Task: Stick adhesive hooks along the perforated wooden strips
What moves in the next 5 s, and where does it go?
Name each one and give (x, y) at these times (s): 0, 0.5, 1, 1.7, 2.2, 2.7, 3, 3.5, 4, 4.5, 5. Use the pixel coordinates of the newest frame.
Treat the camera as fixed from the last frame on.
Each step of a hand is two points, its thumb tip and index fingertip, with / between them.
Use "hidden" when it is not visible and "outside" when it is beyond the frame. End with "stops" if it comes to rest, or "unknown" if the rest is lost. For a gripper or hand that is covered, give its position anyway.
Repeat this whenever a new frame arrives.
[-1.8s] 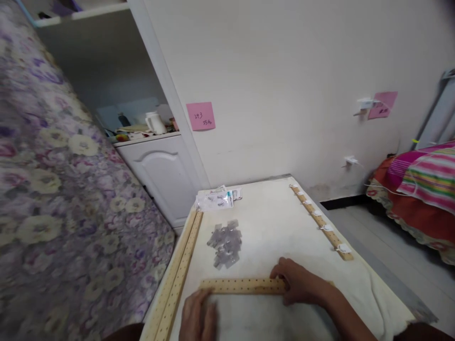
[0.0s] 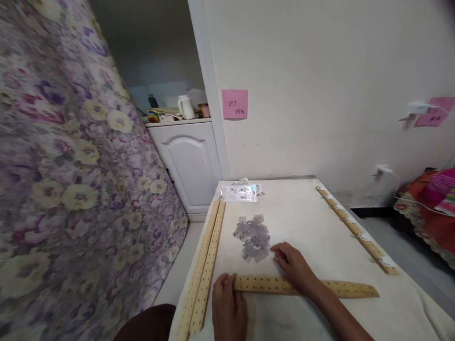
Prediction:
clear adhesive hook: hidden (263, 253) (240, 273) (236, 278) (245, 276) (239, 277) (231, 279) (234, 284) (238, 271) (229, 279) (241, 278)
left hand: (236, 291)/(236, 275) (234, 292)/(235, 278) (234, 289)/(237, 286) (232, 287)/(231, 280) (239, 288)/(243, 281) (235, 287)/(232, 282) (227, 297)/(220, 285) (231, 295)/(228, 286) (228, 295)/(225, 287) (225, 278)/(228, 293) (227, 277)/(231, 287)
right hand: (279, 258)/(272, 252) (268, 256)/(268, 258) (252, 274)/(251, 278) (250, 281)/(247, 286) (251, 284)/(240, 269) (251, 274)/(244, 270) (240, 273)/(230, 273) (239, 275)/(229, 275) (239, 268)/(238, 267) (238, 279)/(236, 272) (240, 270)/(236, 264)

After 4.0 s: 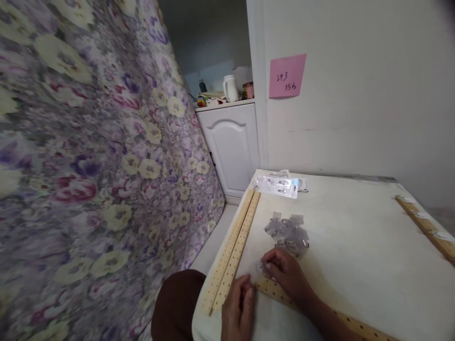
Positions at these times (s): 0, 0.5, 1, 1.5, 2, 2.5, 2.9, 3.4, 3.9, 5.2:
clear adhesive hook: (265, 269) (258, 276) (271, 279) (265, 282) (262, 280) (262, 278) (263, 277) (262, 276) (263, 277) (266, 284)
left hand: (251, 290)/(250, 279) (251, 272)/(252, 288) (252, 272)/(256, 282) (262, 293)/(259, 278) (262, 292)/(261, 281) (261, 287)/(262, 281) stops
right hand: (267, 266)/(266, 265) (264, 279)/(264, 270) (268, 268)/(264, 260) (271, 271)/(267, 267) (271, 271)/(266, 264) (271, 271)/(264, 265) (270, 269)/(264, 265) (270, 269)/(263, 265) (270, 271)/(263, 263) (272, 285)/(266, 263)

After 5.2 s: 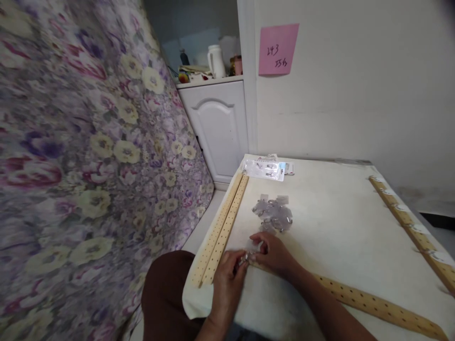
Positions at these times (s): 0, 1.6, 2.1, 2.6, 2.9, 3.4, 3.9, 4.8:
perforated wooden strip: (327, 286) hidden hidden hidden (322, 286) (313, 286) (312, 285) (301, 278)
clear adhesive hook: (250, 256) (245, 231) stops

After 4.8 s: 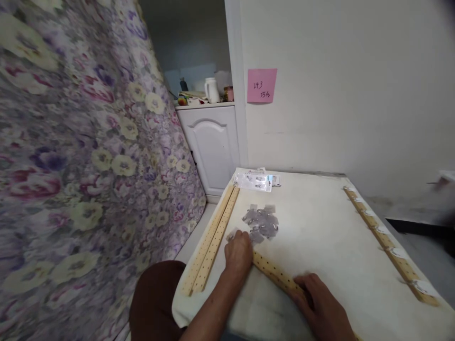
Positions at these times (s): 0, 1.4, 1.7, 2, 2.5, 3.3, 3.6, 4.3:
clear adhesive hook: hidden (275, 238) (278, 247) (258, 255) (246, 253) (247, 249) stops
left hand: (248, 241)/(249, 243) (272, 240)/(272, 247) (273, 254)/(277, 259) (253, 263)/(250, 256) (239, 264)/(241, 258) (242, 257)/(243, 257) stops
right hand: (295, 292)/(295, 285) (300, 257)/(294, 250) (286, 244)/(283, 242) (264, 248)/(262, 244) (251, 245)/(247, 241) stops

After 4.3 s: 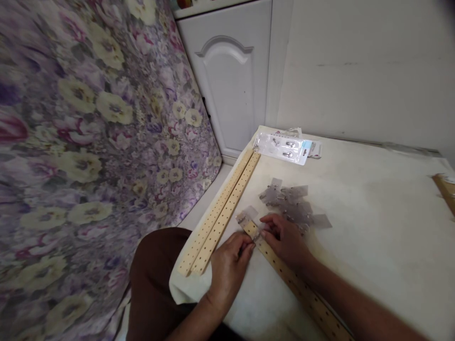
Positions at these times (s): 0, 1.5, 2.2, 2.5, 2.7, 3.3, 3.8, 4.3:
perforated wooden strip: (293, 281) (293, 281) (293, 281) (293, 281) (293, 281) (293, 281) (309, 289) (307, 290)
left hand: (252, 244)/(253, 248) (253, 244)/(253, 249) (253, 244)/(253, 249) (252, 245)/(252, 249) (251, 246)/(252, 250) (249, 247)/(251, 249) (243, 253)/(250, 253) (250, 222)/(255, 220)
right hand: (264, 232)/(262, 223) (265, 236)/(262, 224) (264, 237)/(262, 225) (264, 237)/(262, 223) (265, 236)/(262, 221) (302, 235)/(292, 223) outside/(331, 313) outside/(327, 318)

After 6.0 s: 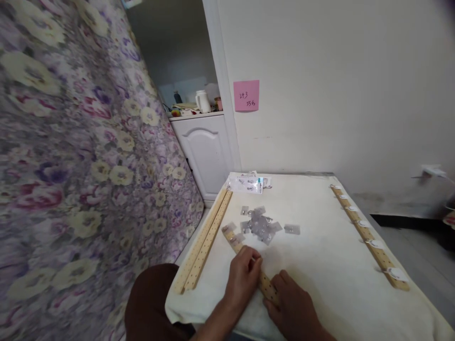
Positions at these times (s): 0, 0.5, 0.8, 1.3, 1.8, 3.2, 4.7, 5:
perforated wooden strip: (269, 289) (265, 289) (261, 292) stops
clear adhesive hook: (267, 257) (257, 269) (240, 270) (234, 269) (238, 267) (239, 249) stops
left hand: (258, 257)/(260, 262) (251, 272)/(254, 277) (235, 273)/(236, 280) (229, 274)/(230, 280) (231, 273)/(233, 276) (233, 258)/(234, 248) stops
right hand: (274, 299)/(272, 291) (265, 297)/(266, 293) (256, 300)/(259, 293) (236, 282)/(236, 284) (246, 262)/(246, 257) (247, 248)/(245, 242) stops

